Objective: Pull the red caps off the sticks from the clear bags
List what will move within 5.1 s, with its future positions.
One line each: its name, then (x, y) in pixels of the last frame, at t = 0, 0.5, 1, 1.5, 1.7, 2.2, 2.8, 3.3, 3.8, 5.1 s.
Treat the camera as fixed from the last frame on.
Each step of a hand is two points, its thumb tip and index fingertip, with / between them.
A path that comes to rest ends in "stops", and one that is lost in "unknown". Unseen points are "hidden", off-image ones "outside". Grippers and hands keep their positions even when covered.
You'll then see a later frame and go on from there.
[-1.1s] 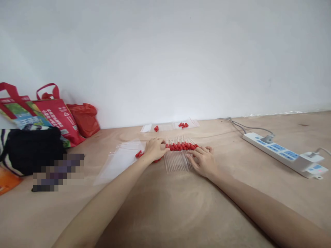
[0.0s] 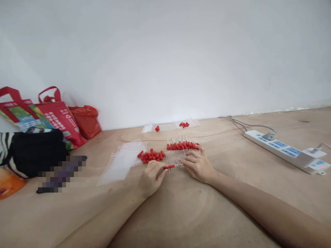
red rubber cap: (169, 167) (170, 173) (171, 175) (172, 176) (171, 176) (146, 157) (137, 153) hidden hidden hidden
clear glass tube: (179, 165) (179, 172) (179, 173) (180, 173) (180, 173) (186, 153) hidden hidden hidden hidden
red rubber cap: hidden hidden hidden hidden hidden hidden hidden (168, 146) (171, 145) (167, 169)
left hand: (166, 169)/(168, 167) (170, 173)/(170, 175) (169, 175)/(169, 179) (169, 177)/(170, 180) (166, 175)/(166, 181) (145, 160)/(148, 155) (140, 152)/(139, 152) (142, 152)/(142, 149) (177, 147)/(177, 143) (168, 174)/(171, 168)
right hand: (182, 165)/(178, 162) (183, 170)/(181, 172) (184, 171)/(183, 173) (187, 171)/(184, 172) (191, 167)/(189, 172) (189, 157)/(185, 155) (176, 166)/(180, 163) (183, 161)/(184, 157) (185, 159)/(185, 157) (177, 170)/(174, 167)

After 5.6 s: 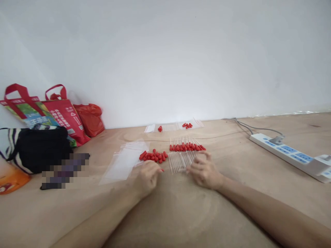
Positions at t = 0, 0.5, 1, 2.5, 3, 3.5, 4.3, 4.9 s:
red rubber cap: (161, 170) (136, 152) (141, 154) hidden hidden hidden hidden hidden
clear glass tube: (185, 169) (187, 155) hidden hidden hidden hidden hidden hidden
red rubber cap: hidden hidden hidden hidden (168, 162) (170, 171) (159, 173) (134, 153)
clear glass tube: hidden hidden hidden hidden (179, 163) (179, 171) (189, 165) (178, 156)
left hand: (159, 170)/(160, 176) (135, 154)/(136, 149) (143, 156)/(142, 154) unknown
right hand: (191, 170)/(189, 171) (191, 159)/(184, 155) (176, 165)/(180, 164) (189, 163)/(187, 161) (187, 165)/(185, 151) (180, 171)/(178, 170) (190, 167)/(188, 167) (179, 158)/(178, 159)

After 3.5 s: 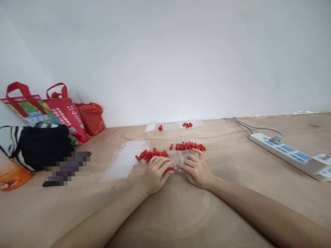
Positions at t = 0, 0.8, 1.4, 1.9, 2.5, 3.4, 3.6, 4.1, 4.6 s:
red rubber cap: (170, 169) (159, 170) (134, 151) (140, 157) hidden hidden hidden hidden hidden
clear glass tube: (178, 169) (189, 163) (178, 154) hidden hidden hidden hidden hidden hidden
red rubber cap: (171, 147) (171, 147) (171, 147) (171, 147) (171, 147) (168, 170) (169, 171) (169, 175) (152, 162)
clear glass tube: (173, 141) (173, 141) (173, 141) (173, 141) (173, 140) (179, 169) (177, 169) (176, 174) (184, 158)
left hand: (172, 170)/(173, 166) (160, 169)/(161, 172) (136, 153)/(133, 149) (139, 151)/(138, 150) (172, 146)/(168, 150) (166, 172)/(167, 173) (167, 172)/(168, 173) (169, 174)/(170, 176) (150, 162)/(153, 160)
right hand: (180, 169)/(177, 168) (190, 165)/(187, 165) (179, 156)/(178, 157) (170, 167)/(174, 160) (193, 158)/(193, 158) (183, 169)/(178, 159) (179, 169)/(176, 166) (179, 173)/(178, 173) (188, 160)/(185, 160)

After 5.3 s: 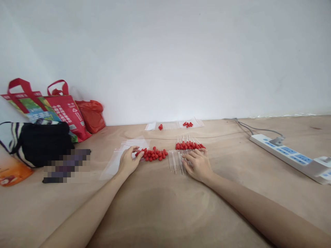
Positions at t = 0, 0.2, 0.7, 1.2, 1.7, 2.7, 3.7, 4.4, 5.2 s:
red rubber cap: hidden (178, 146) (178, 146) (177, 145) (169, 167) (171, 174) (136, 147) (139, 154) hidden
clear glass tube: hidden hidden hidden hidden (179, 166) (179, 173) (189, 155) (186, 161) hidden
left hand: (142, 152)/(140, 148) (138, 149)/(137, 149) (176, 148)/(172, 147) (176, 144)/(174, 147) (164, 167)/(164, 168) (170, 173)/(170, 176) (138, 149)/(136, 144) (143, 153)/(141, 152) unknown
right hand: (184, 160)/(182, 159) (180, 164)/(182, 159) (192, 154)/(192, 156) (193, 153)/(192, 155) (182, 168)/(178, 157) (183, 172)/(179, 173) (191, 155)/(187, 153) (185, 158)/(185, 156) (188, 155)/(187, 156)

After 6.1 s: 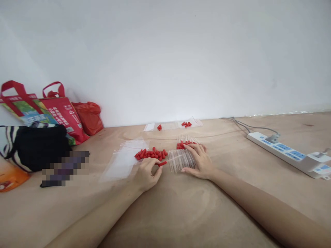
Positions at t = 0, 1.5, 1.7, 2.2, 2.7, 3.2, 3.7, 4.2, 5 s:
red rubber cap: (162, 164) (149, 161) (147, 156) (147, 144) (144, 142) hidden hidden hidden hidden
clear glass tube: (173, 161) (196, 156) (192, 151) (195, 156) hidden hidden hidden hidden hidden
red rubber cap: hidden hidden hidden hidden (178, 146) (178, 145) (171, 152) (174, 168) (157, 167)
clear glass tube: hidden hidden hidden hidden hidden hidden (176, 143) (183, 167) (195, 156)
left hand: (159, 166)/(160, 166) (152, 163)/(156, 165) (144, 159)/(148, 154) (146, 146)/(145, 141) (149, 141)/(147, 147) (183, 145)/(177, 147) (170, 154)/(167, 156) (170, 170)/(170, 169) (157, 167)/(160, 169)
right hand: (182, 171)/(184, 146) (198, 159)/(194, 159) (198, 155)/(195, 153) (197, 155)/(193, 155) (189, 161)/(189, 157) (199, 150)/(198, 154) (195, 154)/(193, 146) (184, 168)/(179, 164) (196, 159)/(192, 160)

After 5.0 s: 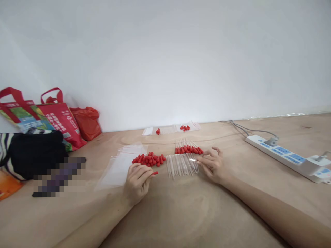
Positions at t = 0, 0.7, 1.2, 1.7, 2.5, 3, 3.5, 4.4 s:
red rubber cap: (155, 173) (144, 148) hidden hidden hidden hidden hidden hidden
red rubber cap: hidden (177, 150) (177, 149) (176, 156) (173, 172) (172, 177) (172, 178) (137, 155)
clear glass tube: hidden hidden hidden hidden (183, 170) (180, 176) (181, 176) (194, 159)
left hand: (155, 173)/(158, 175) (152, 146)/(145, 152) (182, 152)/(177, 151) (186, 150)/(182, 151) (169, 174)/(170, 172) (173, 177)/(172, 178) (168, 176)/(169, 178) (140, 153)/(138, 152)
right hand: (195, 164)/(190, 165) (194, 159)/(189, 157) (188, 161)/(188, 156) (197, 152)/(195, 155) (185, 170)/(180, 166) (184, 176)/(181, 176) (191, 172)/(187, 174) (194, 159)/(191, 157)

